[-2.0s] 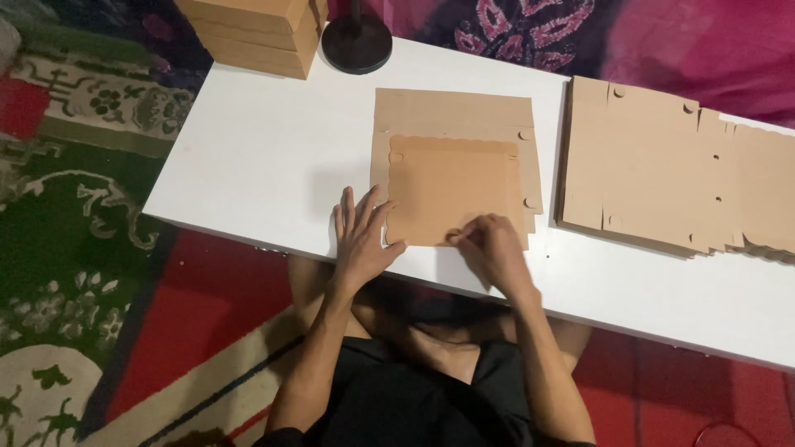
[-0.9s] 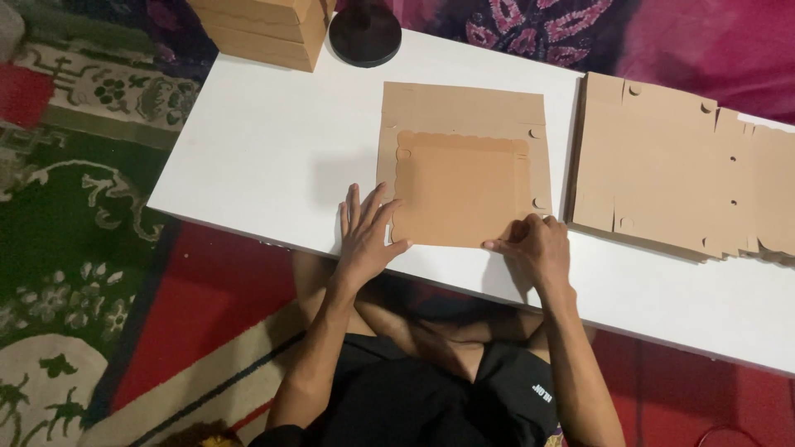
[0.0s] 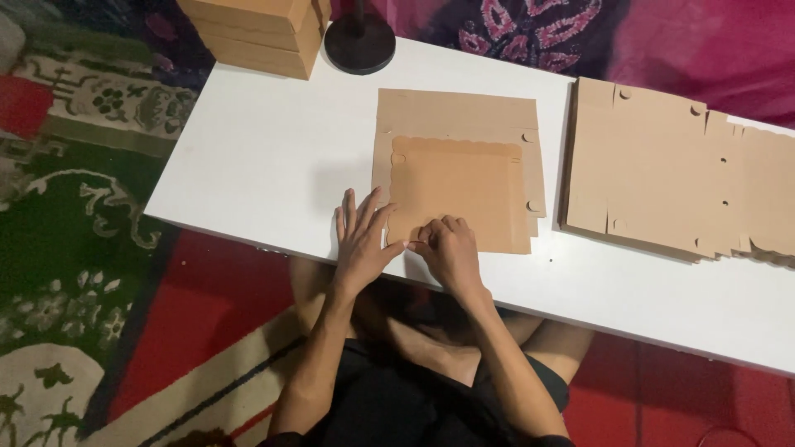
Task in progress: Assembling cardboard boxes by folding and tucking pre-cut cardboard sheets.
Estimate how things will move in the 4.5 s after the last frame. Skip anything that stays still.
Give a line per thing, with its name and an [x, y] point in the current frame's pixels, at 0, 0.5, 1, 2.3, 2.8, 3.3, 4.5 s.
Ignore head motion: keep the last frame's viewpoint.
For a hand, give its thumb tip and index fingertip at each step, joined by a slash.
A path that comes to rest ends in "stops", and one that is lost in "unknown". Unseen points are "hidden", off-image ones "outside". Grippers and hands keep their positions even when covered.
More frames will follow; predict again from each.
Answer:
small tape roll: [426, 232] [424, 230] [509, 234] [434, 230] [472, 232] [529, 239] [432, 230]
right hand: [411, 249]/[424, 243] [410, 248]/[423, 242] [477, 250]/[505, 247] [414, 247]/[430, 240] [447, 251]/[469, 244] [499, 256]/[525, 254] [416, 248]/[428, 240]

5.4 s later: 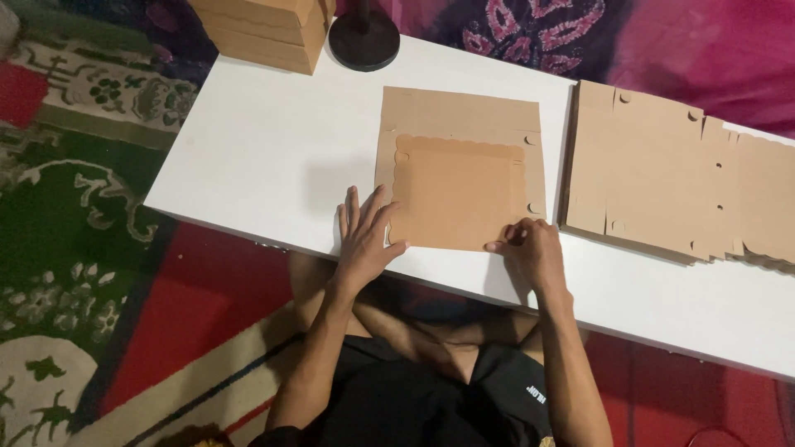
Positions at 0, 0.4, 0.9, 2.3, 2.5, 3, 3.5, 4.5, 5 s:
small tape roll: [514, 232] [532, 240] [433, 229] [533, 245] [529, 246] [512, 244] [514, 244] stops
left hand: [404, 246]/[398, 206] [405, 246]/[398, 206] [406, 246]/[398, 207] [406, 247]/[395, 209] [407, 242]/[398, 209] [484, 249]/[474, 210] [488, 253]/[474, 209] [422, 243]/[388, 192] [422, 242]/[403, 197]
right hand: [486, 253]/[507, 246] [501, 248]/[520, 247] [416, 246]/[428, 237] [507, 257]/[525, 249] [514, 259]/[521, 250] [501, 260]/[504, 253] [494, 257]/[507, 255] [494, 266]/[507, 260] [495, 265]/[507, 259]

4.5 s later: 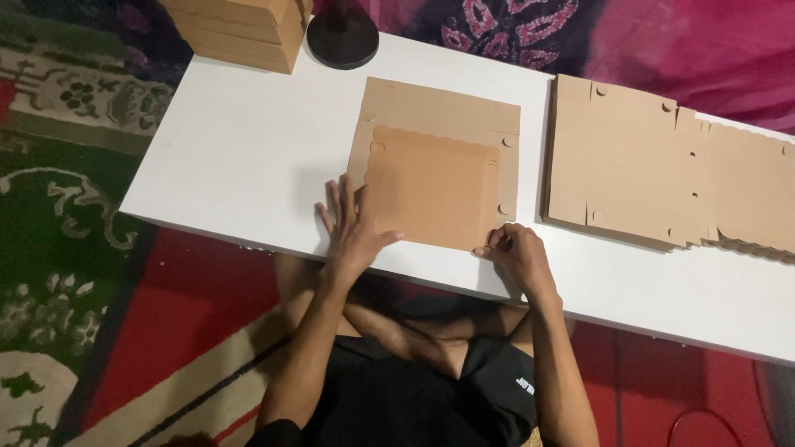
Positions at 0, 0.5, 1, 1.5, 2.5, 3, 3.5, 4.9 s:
left hand: [405, 237]/[368, 187] [404, 236]/[383, 192] [472, 247]/[457, 200] [457, 244]/[435, 195] [400, 224]/[373, 186] [467, 245]/[454, 198] [426, 238]/[405, 192] [439, 246]/[410, 194]

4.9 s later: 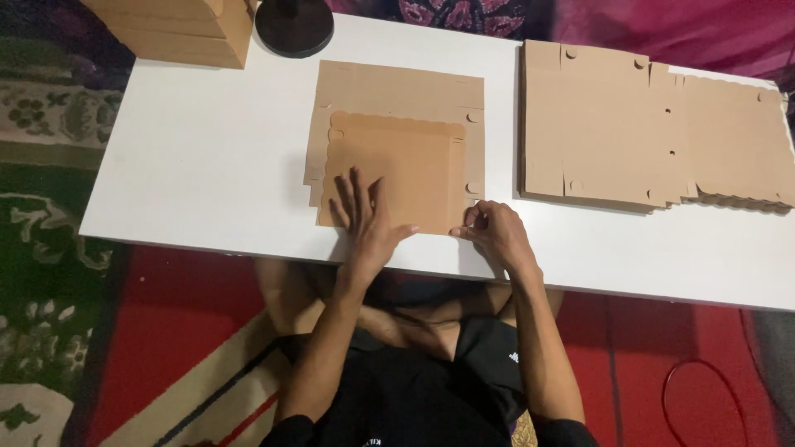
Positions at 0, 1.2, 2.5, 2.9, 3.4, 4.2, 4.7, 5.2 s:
brown pre-cut cardboard box sheet: [395, 148] [399, 150] [396, 148] [394, 149] [394, 151] [385, 158] [368, 167] [374, 180]
small tape roll: [473, 217] [477, 219] [474, 219] [473, 220] [472, 220] [456, 226] hidden hidden
left hand: [418, 231]/[384, 181] [448, 231]/[428, 182] [445, 230]/[425, 183] [420, 229]/[388, 181] [343, 224]/[307, 184] [353, 221]/[324, 185] [327, 217]/[304, 188] [319, 213]/[315, 184]
right hand: [455, 238]/[467, 231] [458, 240]/[469, 233] [458, 236]/[468, 229] [453, 238]/[467, 232] [451, 239]/[466, 232] [451, 230]/[461, 224] [460, 199]/[486, 176] [468, 200]/[487, 186]

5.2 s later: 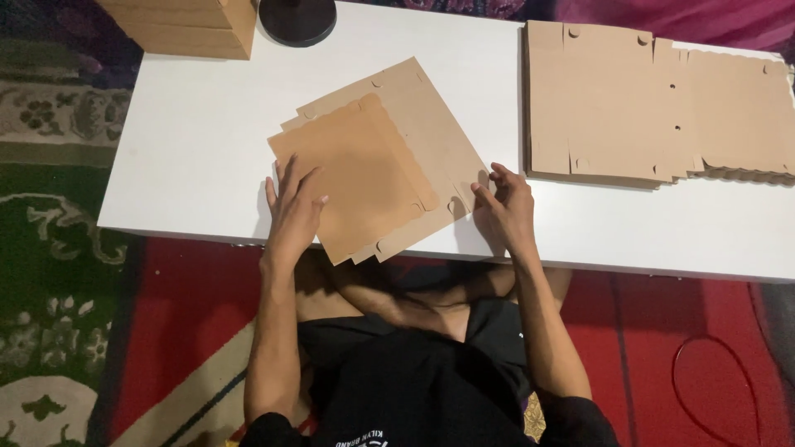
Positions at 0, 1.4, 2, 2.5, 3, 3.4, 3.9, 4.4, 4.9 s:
brown pre-cut cardboard box sheet: [379, 164] [394, 168] [393, 166] [362, 166] [360, 158] [362, 154] [366, 158] [371, 149] [378, 157]
left hand: [326, 199]/[321, 169] [433, 211]/[424, 164] [332, 194]/[342, 147] [227, 216]/[213, 178] [207, 183]/[201, 151] [322, 229]/[311, 189] [338, 194]/[336, 195] [392, 181]/[384, 182] [412, 194]/[400, 197]
right hand: [474, 182]/[492, 167] [487, 207]/[489, 193] [495, 205]/[491, 200] [505, 206]/[501, 204] [515, 216]/[500, 204] [510, 205]/[509, 201] [505, 201]/[503, 203] [482, 195]/[500, 161] [460, 215]/[484, 180]

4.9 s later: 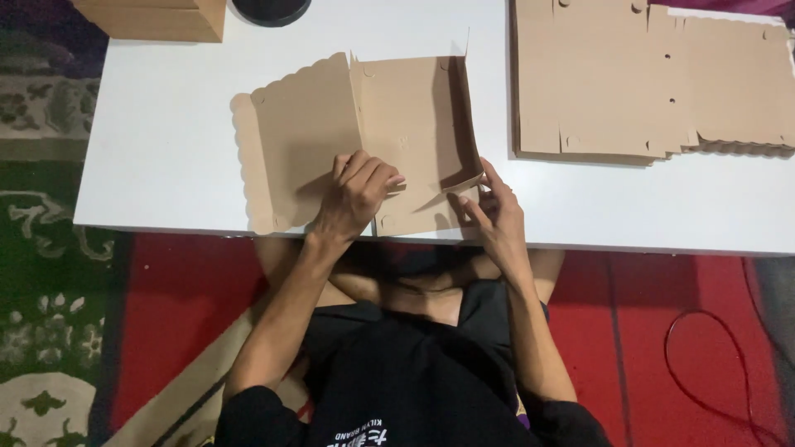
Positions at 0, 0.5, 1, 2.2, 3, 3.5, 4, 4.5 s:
brown pre-cut cardboard box sheet: [366, 139] [368, 134] [351, 135] [345, 138] stops
left hand: [404, 178]/[392, 181] [407, 188]/[402, 186] [443, 169]/[437, 166] [436, 172]/[443, 170] [440, 186]/[447, 183] stops
right hand: [455, 198]/[480, 159] [460, 170]/[493, 141] [451, 184]/[470, 155] [467, 182]/[477, 172] [466, 180]/[471, 181] [470, 178]/[470, 179] [467, 176]/[464, 185] [470, 177]/[475, 170]

